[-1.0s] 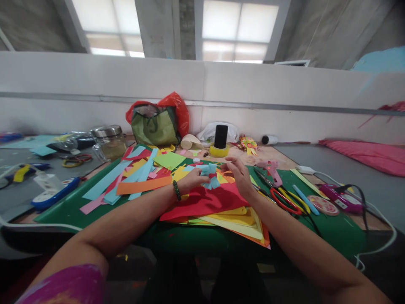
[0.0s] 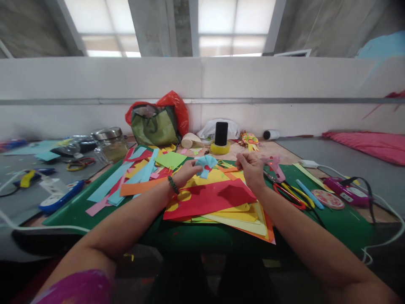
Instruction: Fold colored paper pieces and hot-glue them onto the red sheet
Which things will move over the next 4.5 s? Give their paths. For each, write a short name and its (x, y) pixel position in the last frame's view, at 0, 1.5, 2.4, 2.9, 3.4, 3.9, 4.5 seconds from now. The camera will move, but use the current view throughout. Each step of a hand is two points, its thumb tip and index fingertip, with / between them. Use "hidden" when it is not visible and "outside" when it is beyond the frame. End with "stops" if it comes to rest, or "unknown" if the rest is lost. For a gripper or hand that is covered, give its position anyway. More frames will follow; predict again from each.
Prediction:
light blue paper rosette: (206, 163) (206, 164) (199, 160) (152, 133) (155, 135) (161, 137) (167, 139)
left hand: (203, 170)/(204, 169) (209, 174)/(209, 170) (202, 167)/(202, 164) (158, 136)/(157, 134) (159, 137)/(158, 135) unknown
right hand: (236, 152)/(239, 161) (241, 150)/(241, 162) (220, 172)/(218, 159) (227, 151)/(228, 157) (238, 152)/(236, 149) (198, 192)/(197, 181) (201, 178)/(204, 182)

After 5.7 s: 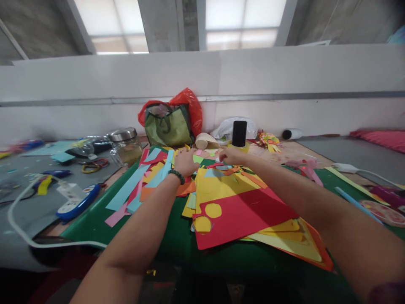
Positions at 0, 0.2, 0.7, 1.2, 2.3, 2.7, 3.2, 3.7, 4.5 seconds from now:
small red paper strip: hidden hidden hidden hidden (249, 150) (235, 177) (239, 175) (244, 175) (239, 177)
left hand: (197, 166)/(198, 154) (208, 167)/(211, 160) (221, 190)/(215, 176) (203, 158)/(203, 158) (228, 172)/(224, 165) (246, 172)/(241, 183) (246, 177)/(241, 183) (248, 180)/(245, 184) (248, 189)/(241, 176)

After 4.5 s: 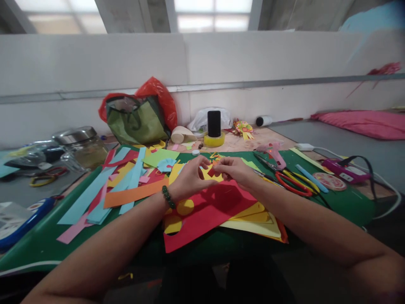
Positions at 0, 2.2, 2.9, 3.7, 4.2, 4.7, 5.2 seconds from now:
pink hot glue gun: (273, 152) (258, 176) (244, 180) (243, 180) (242, 179) (250, 166) (258, 154)
small red paper strip: (209, 169) (218, 194) (218, 193) (217, 193) (217, 193) (211, 179) (203, 161)
left hand: (217, 180)/(211, 168) (212, 195)/(215, 202) (213, 195)/(216, 203) (214, 196)/(215, 201) (214, 196)/(216, 201) (206, 194)/(213, 193) (207, 163)/(208, 163)
right hand: (211, 168)/(217, 170) (252, 192)/(277, 192) (243, 193)/(266, 190) (243, 191)/(264, 191) (245, 189)/(263, 190) unknown

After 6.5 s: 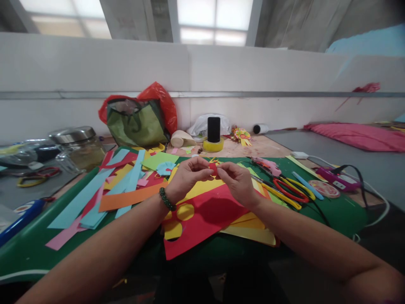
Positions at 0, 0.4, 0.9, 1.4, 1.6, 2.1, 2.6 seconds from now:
small red paper strip: (213, 169) (213, 169) (212, 173) (186, 161) (187, 169) (190, 183) (190, 183)
small red paper strip: (192, 176) (192, 176) (192, 176) (192, 176) (192, 176) (199, 163) (211, 194)
left hand: (216, 171)/(209, 169) (216, 174)/(211, 171) (216, 179)/(214, 179) (185, 160)/(184, 162) (182, 171)/(180, 175) (192, 158)/(187, 170) (208, 198)/(213, 192)
right hand: (215, 169)/(215, 173) (216, 170)/(215, 174) (213, 173)/(217, 176) (213, 154)/(213, 158) (199, 172)/(198, 173) (200, 167)/(202, 167) (223, 197)/(222, 199)

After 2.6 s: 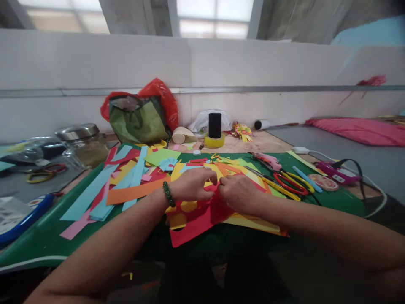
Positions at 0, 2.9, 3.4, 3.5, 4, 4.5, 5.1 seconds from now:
pink hot glue gun: (268, 161) (246, 180) (251, 178) (264, 160) stops
small red paper strip: (213, 187) hidden (219, 196) (220, 197) (216, 193) (214, 173) (210, 166)
right hand: (224, 190)/(224, 192) (240, 190)/(241, 193) (246, 186)/(251, 194) (254, 163)/(257, 180) (255, 156)/(263, 168) (214, 177)/(216, 174) (218, 170)/(211, 173)

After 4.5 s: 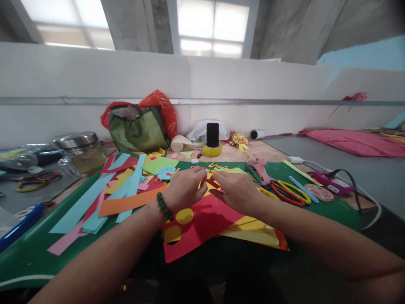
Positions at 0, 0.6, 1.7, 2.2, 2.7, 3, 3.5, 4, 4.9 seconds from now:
small red paper strip: (212, 183) (208, 176) (212, 169) (213, 170) (211, 171) (211, 177) (208, 180) (183, 180) (184, 184)
left hand: (203, 181)/(203, 182) (212, 171)/(207, 180) (212, 174)/(210, 175) (211, 174)/(210, 176) (211, 173)/(211, 176) (207, 179)/(209, 182) (209, 184)/(210, 180) (179, 184)/(182, 183) (178, 165)/(184, 162)
right hand: (212, 187)/(214, 184) (216, 180)/(209, 183) (212, 168)/(216, 173) (212, 169)/(216, 172) (211, 171)/(215, 174) (212, 175)/(218, 169) (212, 177)/(216, 172) (210, 174)/(209, 174) (197, 170)/(198, 169)

